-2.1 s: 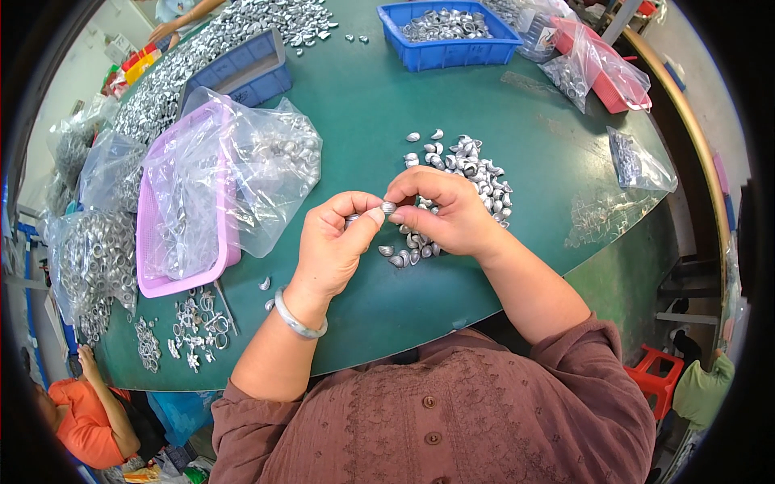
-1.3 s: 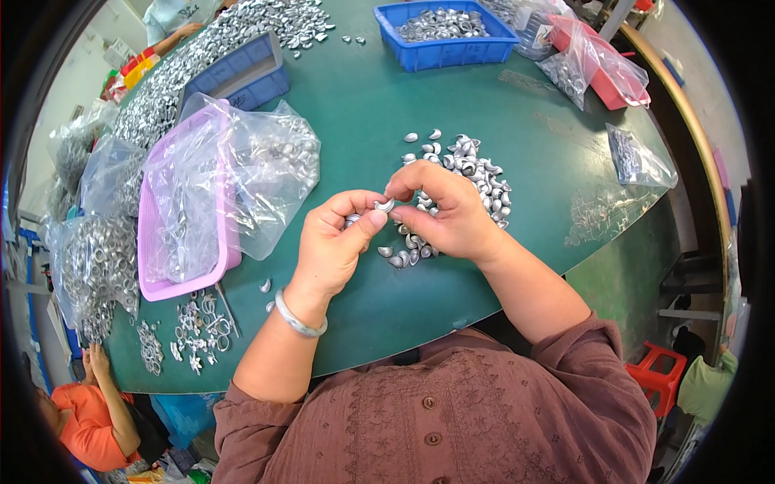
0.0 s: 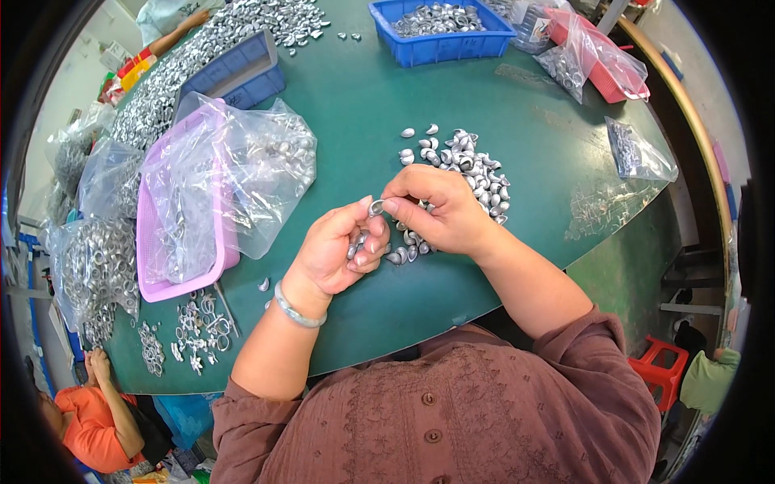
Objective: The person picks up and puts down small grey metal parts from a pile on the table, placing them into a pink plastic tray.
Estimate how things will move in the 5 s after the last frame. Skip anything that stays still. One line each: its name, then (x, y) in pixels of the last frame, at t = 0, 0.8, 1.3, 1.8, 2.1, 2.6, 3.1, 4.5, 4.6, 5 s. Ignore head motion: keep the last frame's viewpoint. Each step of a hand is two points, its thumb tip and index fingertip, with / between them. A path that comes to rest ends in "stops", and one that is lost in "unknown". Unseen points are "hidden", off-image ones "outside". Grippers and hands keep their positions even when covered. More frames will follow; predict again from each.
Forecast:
handful of small grey metal parts: (356, 246) (334, 216) (343, 216) (343, 217) (343, 217) (344, 219) (344, 221) (354, 235) stops
small grey teardrop metal part: (382, 248) (381, 247) (386, 190) (383, 197) stops
left hand: (361, 196)/(370, 227) (326, 180)/(343, 187) (377, 202)/(378, 190) (377, 202)/(380, 193) (377, 201)/(379, 197) (377, 205)/(378, 196) (380, 209)/(376, 207) (359, 197)/(370, 216) (358, 197)/(368, 216) (364, 198)/(374, 212)
right hand: (392, 204)/(394, 202) (391, 253)/(393, 244) (397, 186)/(393, 192) (397, 190)/(389, 196) (394, 197)/(387, 198) (391, 200)/(384, 193) (392, 197)/(379, 194) (392, 205)/(371, 193) stops

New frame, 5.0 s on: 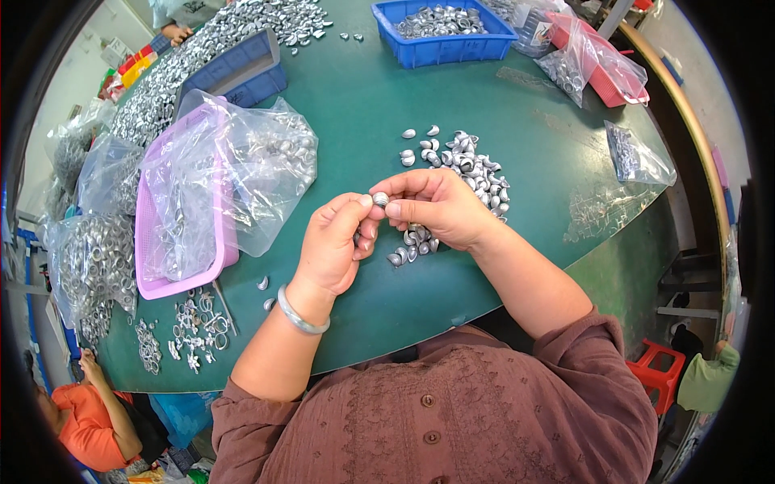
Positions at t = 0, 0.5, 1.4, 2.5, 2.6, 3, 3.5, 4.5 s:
left hand: (365, 197)/(375, 212) (366, 195)/(375, 206) (358, 195)/(375, 192) (368, 200)/(379, 209) (369, 200)/(378, 209) stops
right hand: (391, 208)/(373, 196) (390, 209)/(378, 188) (400, 198)/(394, 191) (397, 206)/(390, 197) (398, 207)/(391, 196) (396, 212)/(390, 185) (395, 212)/(387, 185) (395, 209)/(392, 199)

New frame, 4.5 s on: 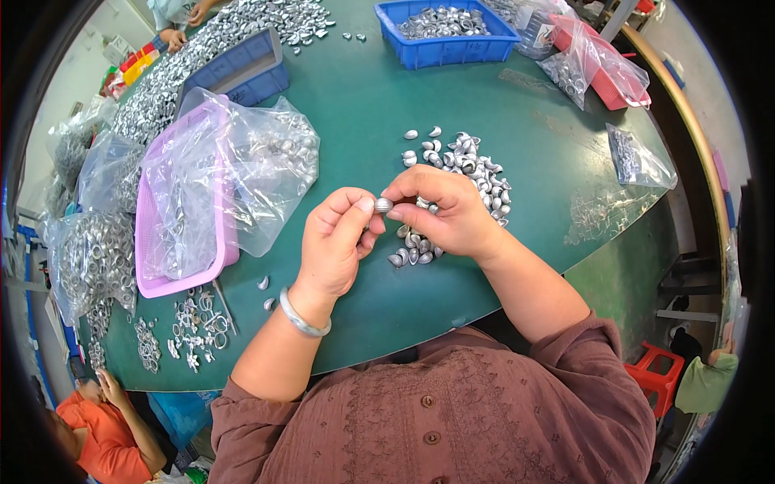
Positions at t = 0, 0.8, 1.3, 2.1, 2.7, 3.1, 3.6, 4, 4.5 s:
handful of small grey metal parts: hidden hidden hidden (345, 217) (355, 229) (354, 225) (353, 219) (356, 221) (359, 226)
left hand: (366, 198)/(375, 206) (373, 201)/(380, 191) (371, 200)/(380, 191) (332, 181)/(356, 182) (364, 191)/(373, 204) (382, 204)/(391, 212) (387, 208)/(388, 202) (388, 213)/(388, 203) (394, 218)/(388, 204)
right hand: (396, 210)/(394, 200) (395, 207)/(389, 210) (395, 202)/(390, 218) (410, 228)/(401, 223) (407, 202)/(402, 199) (403, 203)/(406, 201) (398, 202)/(399, 193) (403, 204)/(402, 197) (402, 208)/(400, 197)

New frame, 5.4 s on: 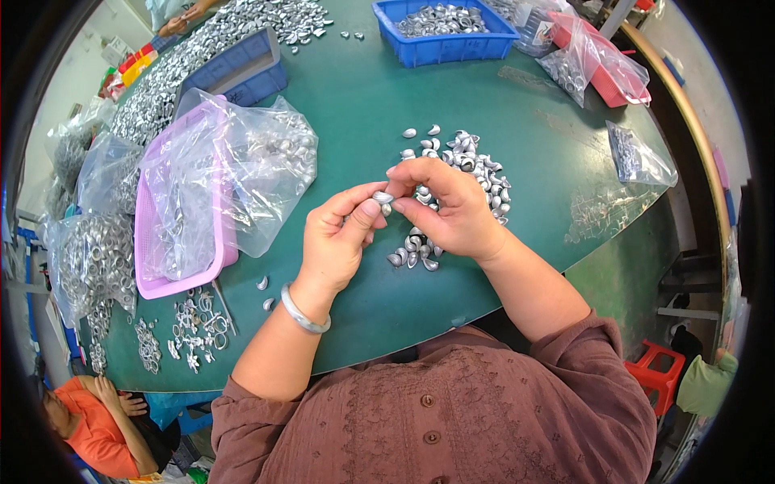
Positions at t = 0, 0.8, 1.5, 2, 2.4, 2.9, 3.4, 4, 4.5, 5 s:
handful of small grey metal parts: hidden hidden (348, 220) (349, 222) (354, 223) (360, 224) (366, 226) (346, 218) (206, 184) hidden
small grey teardrop metal part: (383, 197) (384, 197) (387, 200) (387, 200) (386, 200) (384, 201) (378, 201) (352, 189) hidden hidden
small grey teardrop metal part: (386, 209) (386, 209) (386, 209) (386, 209) (386, 209) (386, 209) (386, 209) (386, 209) (390, 207) (395, 186)
left hand: (376, 203)/(385, 187) (377, 204)/(385, 197) (384, 209)/(387, 201) (384, 209)/(387, 202) (379, 204)/(387, 202) (373, 198)/(386, 203) (365, 192)/(382, 206) (333, 185)/(356, 180) (200, 147)/(217, 145) (230, 125)/(224, 107)
right hand: (401, 203)/(395, 177) (399, 201)/(397, 188) (399, 202)/(393, 196) (398, 202)/(392, 198) (397, 201)/(393, 199) (397, 208)/(391, 200) (396, 209)/(390, 205) (397, 208)/(385, 200) (400, 207)/(396, 200) (393, 191)/(391, 181)

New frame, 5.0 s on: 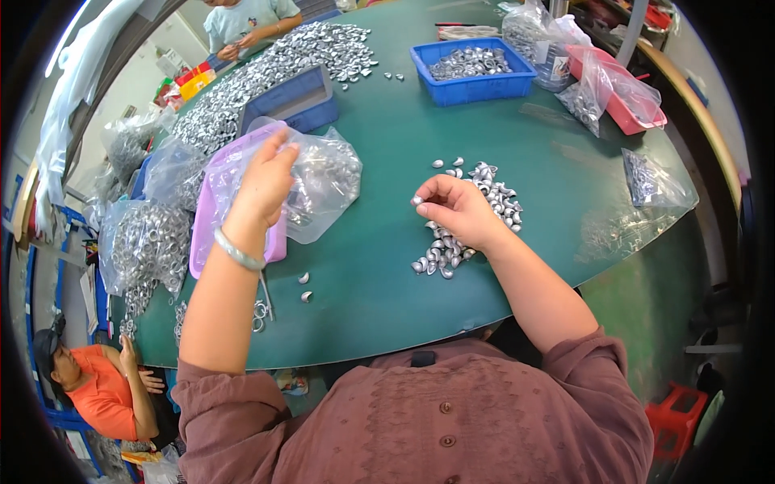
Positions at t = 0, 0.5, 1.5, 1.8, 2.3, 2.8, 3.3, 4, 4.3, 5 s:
small grey teardrop metal part: (417, 201) (411, 212) (404, 214) (405, 216) (404, 218) (403, 221) (400, 223) (398, 226) (399, 225) hidden
left hand: (292, 145)/(286, 131) (420, 220)/(411, 208) (407, 225)/(401, 213) (401, 219)/(405, 214) (394, 213)/(407, 215) (396, 215)/(405, 223) (398, 217)/(406, 225) (399, 219)/(401, 231) (399, 220)/(405, 230) (405, 215)/(410, 225)
right hand: (419, 209)/(418, 201) (419, 220)/(419, 210) (418, 222)/(417, 212) (419, 222)/(415, 212) (417, 224)/(413, 214) (415, 227)/(414, 219) (412, 231)/(410, 224) (409, 233)/(407, 224) (409, 231)/(406, 222) (470, 69)/(477, 62)

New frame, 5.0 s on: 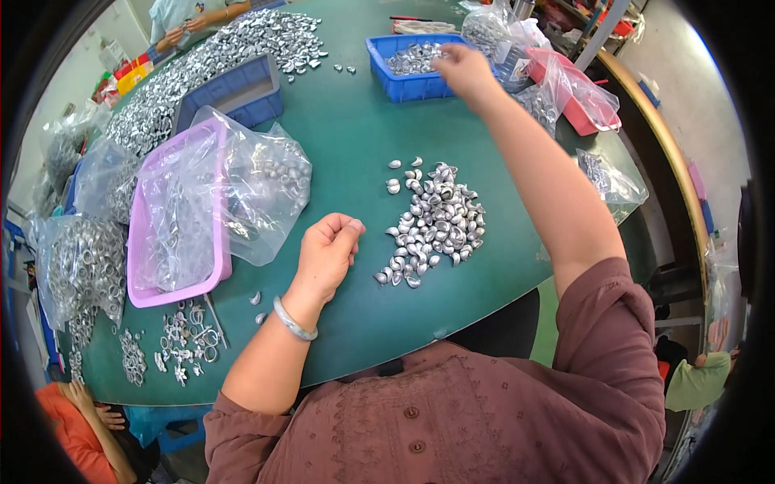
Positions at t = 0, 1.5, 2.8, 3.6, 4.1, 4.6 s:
left hand: (359, 221)/(364, 232) (367, 233)/(365, 225) (340, 213)/(357, 231) (343, 211)/(356, 239) (348, 215)/(361, 234) (351, 216)/(363, 236)
right hand: (429, 64)/(435, 57) (375, 231)/(373, 219) (369, 233)/(364, 224) (373, 230)/(366, 224) stops

